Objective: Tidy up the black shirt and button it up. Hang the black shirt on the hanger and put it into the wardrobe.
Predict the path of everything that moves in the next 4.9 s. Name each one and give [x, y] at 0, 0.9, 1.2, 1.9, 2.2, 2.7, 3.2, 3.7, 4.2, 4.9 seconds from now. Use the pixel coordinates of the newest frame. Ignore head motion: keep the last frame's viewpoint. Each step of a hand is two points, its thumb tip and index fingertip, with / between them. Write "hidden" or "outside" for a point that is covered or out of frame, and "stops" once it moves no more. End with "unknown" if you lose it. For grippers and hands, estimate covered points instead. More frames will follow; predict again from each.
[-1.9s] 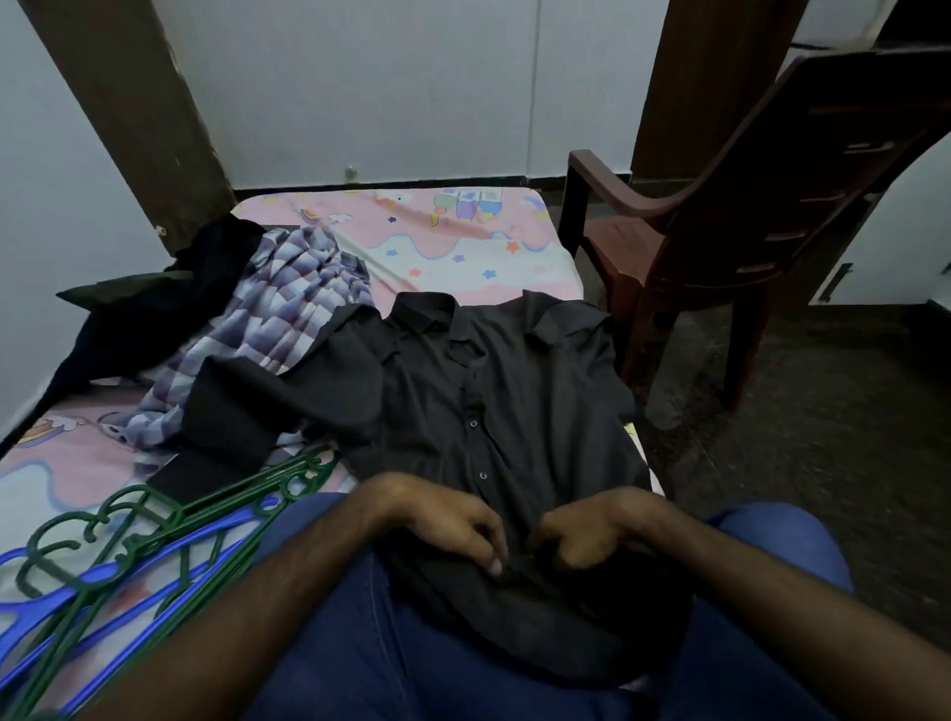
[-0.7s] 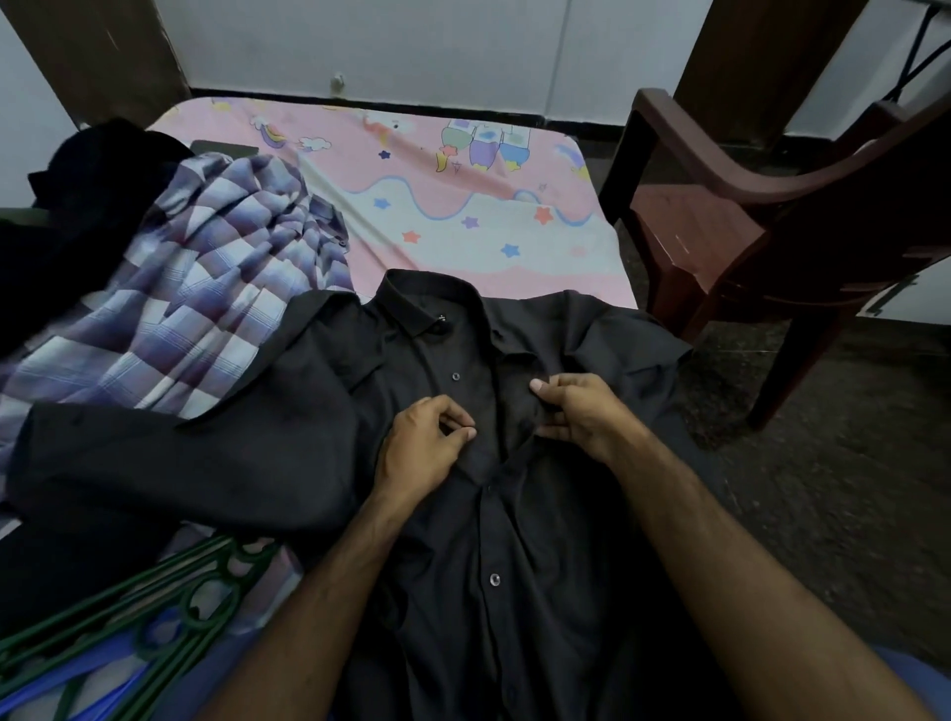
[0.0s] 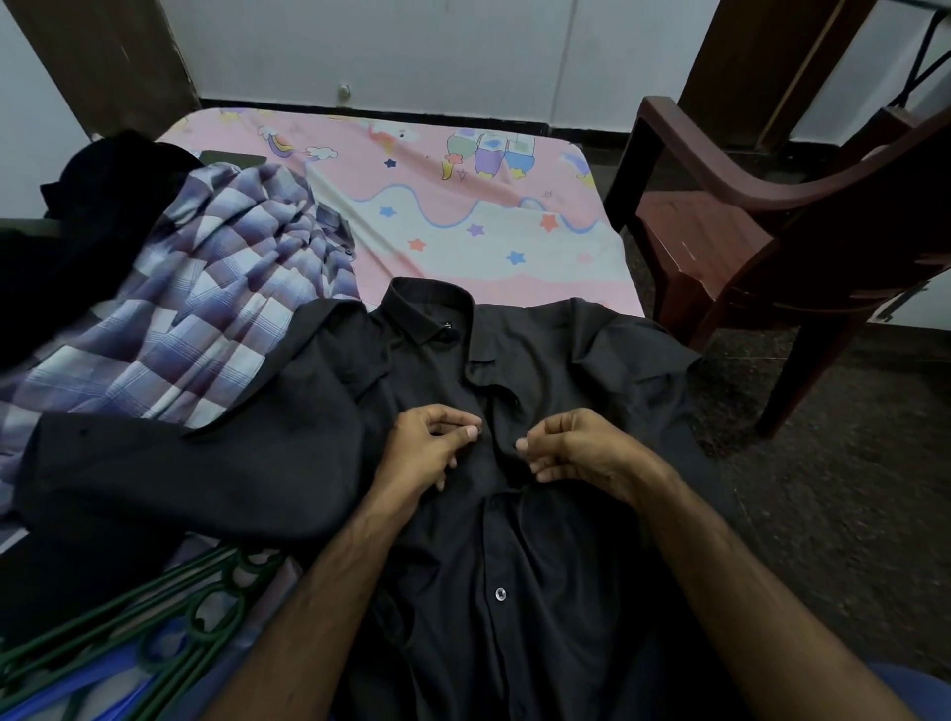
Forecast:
black shirt: [498, 520] [493, 518] [500, 527] [500, 536] [503, 533] [503, 534] [520, 614] [520, 614] [520, 614] [486, 493]
green plastic hanger: [97, 627] [97, 627] [97, 627] [97, 627] [97, 627] [97, 627] outside outside outside [276, 265]
left hand: [471, 431]/[475, 425] [476, 430]/[477, 425] [475, 434]/[475, 428] [470, 436]/[466, 432] [469, 430]/[472, 428] [466, 440]/[457, 436] [135, 681]/[128, 643] [58, 631]/[108, 573] outside [152, 269]/[162, 266]
right hand: [515, 448]/[525, 449] [499, 472]/[515, 460] [497, 431]/[500, 437] [481, 439]/[485, 442] [480, 444]/[486, 444] [481, 448]/[485, 450] [321, 517]/[343, 544] [143, 572]/[149, 582] [218, 557]/[220, 609] [500, 309]/[509, 325]

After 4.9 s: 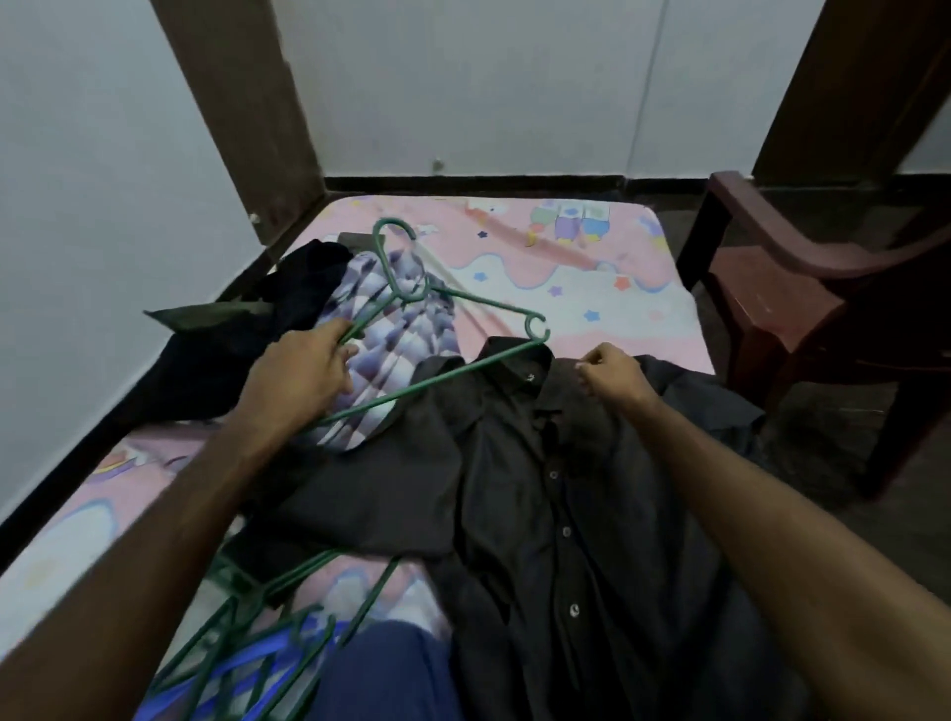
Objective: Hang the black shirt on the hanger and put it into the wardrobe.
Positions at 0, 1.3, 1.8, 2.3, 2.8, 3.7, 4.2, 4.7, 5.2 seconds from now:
black shirt: [565, 520] [578, 476] [580, 482] [560, 463] [567, 484] [564, 499] stops
green plastic hanger: [409, 334] [557, 365] [574, 328] [558, 334] [557, 341] [564, 344] stops
left hand: [347, 347]/[352, 344] [538, 334]/[551, 354] [518, 360]/[510, 363] [469, 328]/[481, 321] [524, 403]/[522, 388] [552, 414]/[545, 411] [549, 412]/[546, 414] [546, 414]/[547, 414] [563, 409]/[550, 415]
right hand: [577, 367]/[585, 380] [580, 298]/[583, 316] [601, 291]/[610, 288] [573, 310]/[590, 307] [574, 342]/[569, 347] [583, 411]/[581, 414] [559, 412]/[571, 413] [554, 425]/[559, 421] [562, 417]/[559, 421]

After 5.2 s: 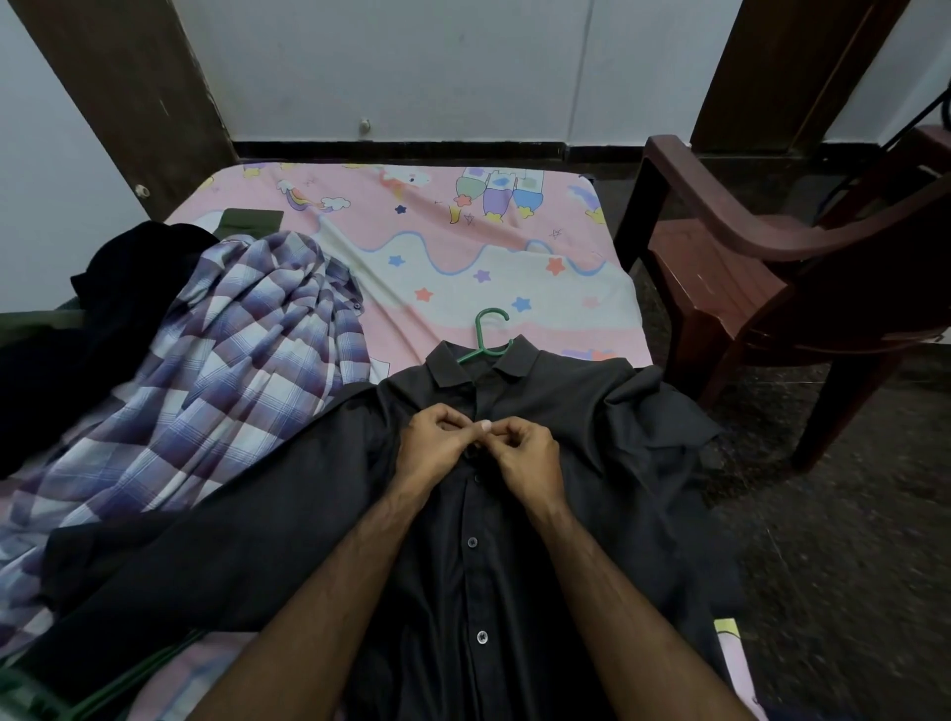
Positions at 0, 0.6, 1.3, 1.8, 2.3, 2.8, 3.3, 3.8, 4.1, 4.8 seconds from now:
black shirt: [483, 543] [481, 541] [481, 522] [480, 520] [481, 520] [479, 520] [481, 525] [481, 524] [487, 515] [619, 423]
green plastic hanger: [481, 349] [481, 349] [481, 349] [481, 349] [481, 349] [481, 349] [481, 349] [481, 349] [482, 351] [757, 41]
left hand: [485, 423]/[471, 431] [467, 432]/[464, 430] [464, 392]/[479, 384] [462, 386]/[462, 384] [470, 377]/[474, 382] [470, 384]/[472, 390] [478, 393]/[478, 399] [484, 392]/[478, 403] [456, 389]/[432, 345] [489, 184]/[498, 180]
right hand: [483, 433]/[480, 438] [482, 434]/[483, 440] [497, 399]/[500, 399] [499, 391]/[505, 393] [484, 389]/[492, 398] [486, 393]/[490, 394] [492, 405]/[491, 398] [490, 402]/[485, 400] [553, 358]/[558, 339] [868, 143]/[865, 154]

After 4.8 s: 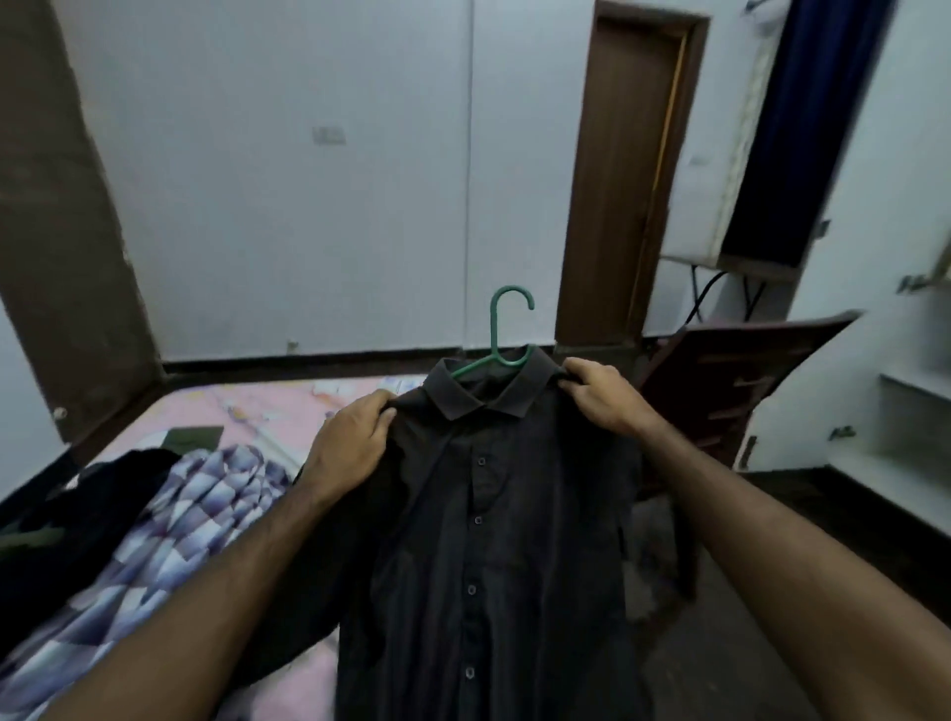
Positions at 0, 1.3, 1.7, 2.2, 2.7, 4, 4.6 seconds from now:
black shirt: [478, 543] outside outside outside outside outside outside
green plastic hanger: [495, 354] outside outside outside outside outside outside
left hand: [389, 413]/[394, 410] outside outside outside outside outside outside
right hand: [559, 384]/[558, 388] outside outside outside outside outside outside

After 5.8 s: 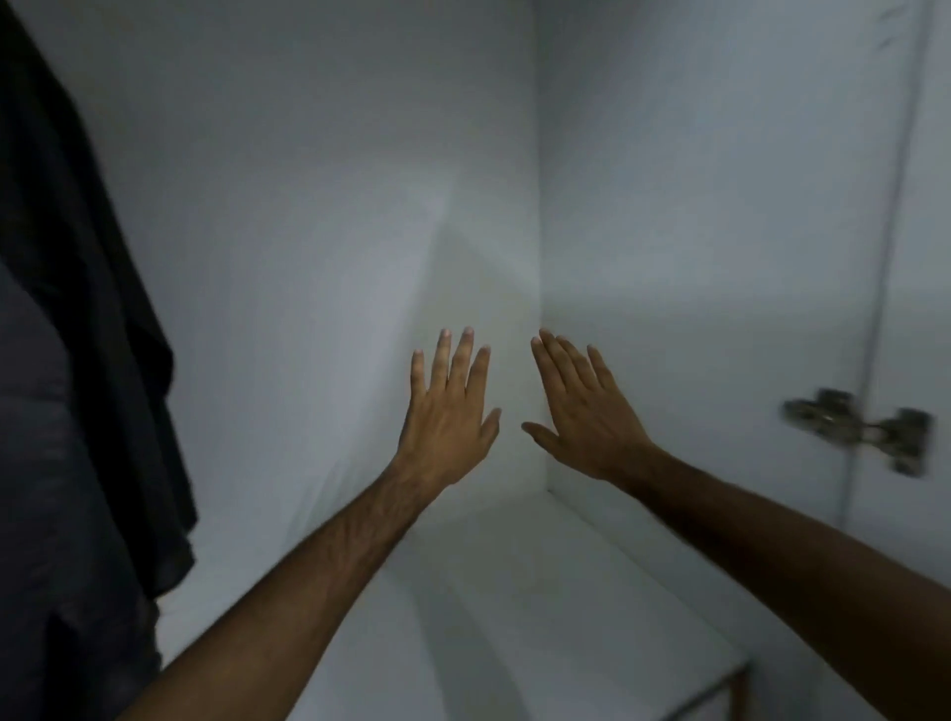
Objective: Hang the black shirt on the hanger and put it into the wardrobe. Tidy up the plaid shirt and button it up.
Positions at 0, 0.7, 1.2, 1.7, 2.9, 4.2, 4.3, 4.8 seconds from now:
left hand: [500, 406]/[478, 345] outside unknown
right hand: [522, 421]/[544, 346] outside unknown

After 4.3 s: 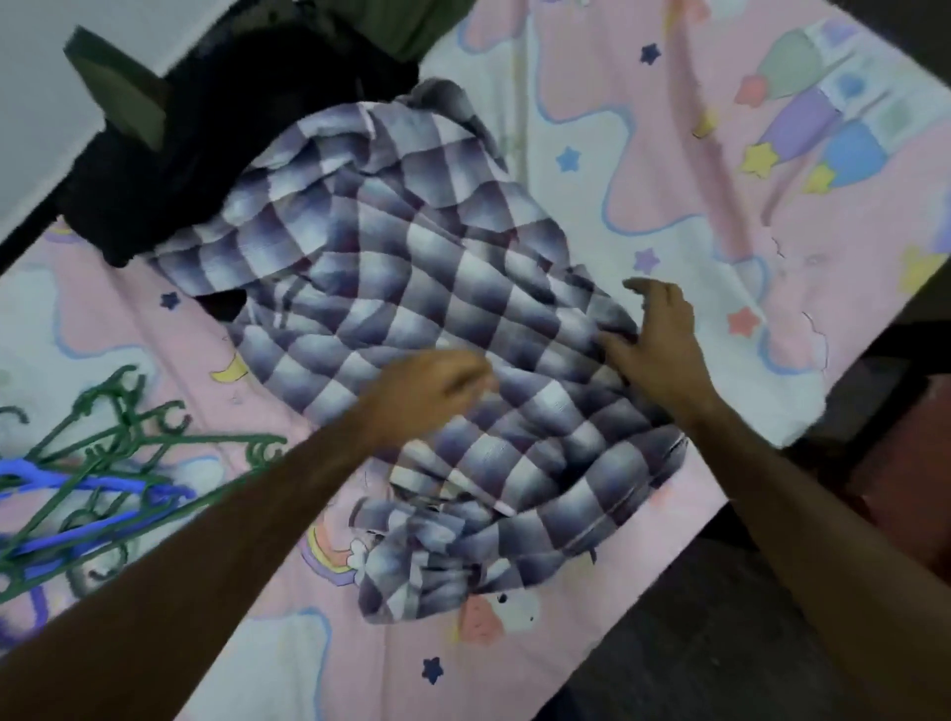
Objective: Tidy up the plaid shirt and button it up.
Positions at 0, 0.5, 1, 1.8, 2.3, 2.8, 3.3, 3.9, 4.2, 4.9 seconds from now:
purple and white plaid shirt: [438, 334] [472, 393] [459, 406] [334, 660] outside outside hidden hidden hidden hidden
left hand: [490, 378]/[485, 384] [477, 245]/[475, 194] [479, 312]/[476, 283] outside outside unknown
right hand: [603, 337]/[626, 292] [636, 443]/[640, 425] [589, 481]/[600, 466] outside outside unknown

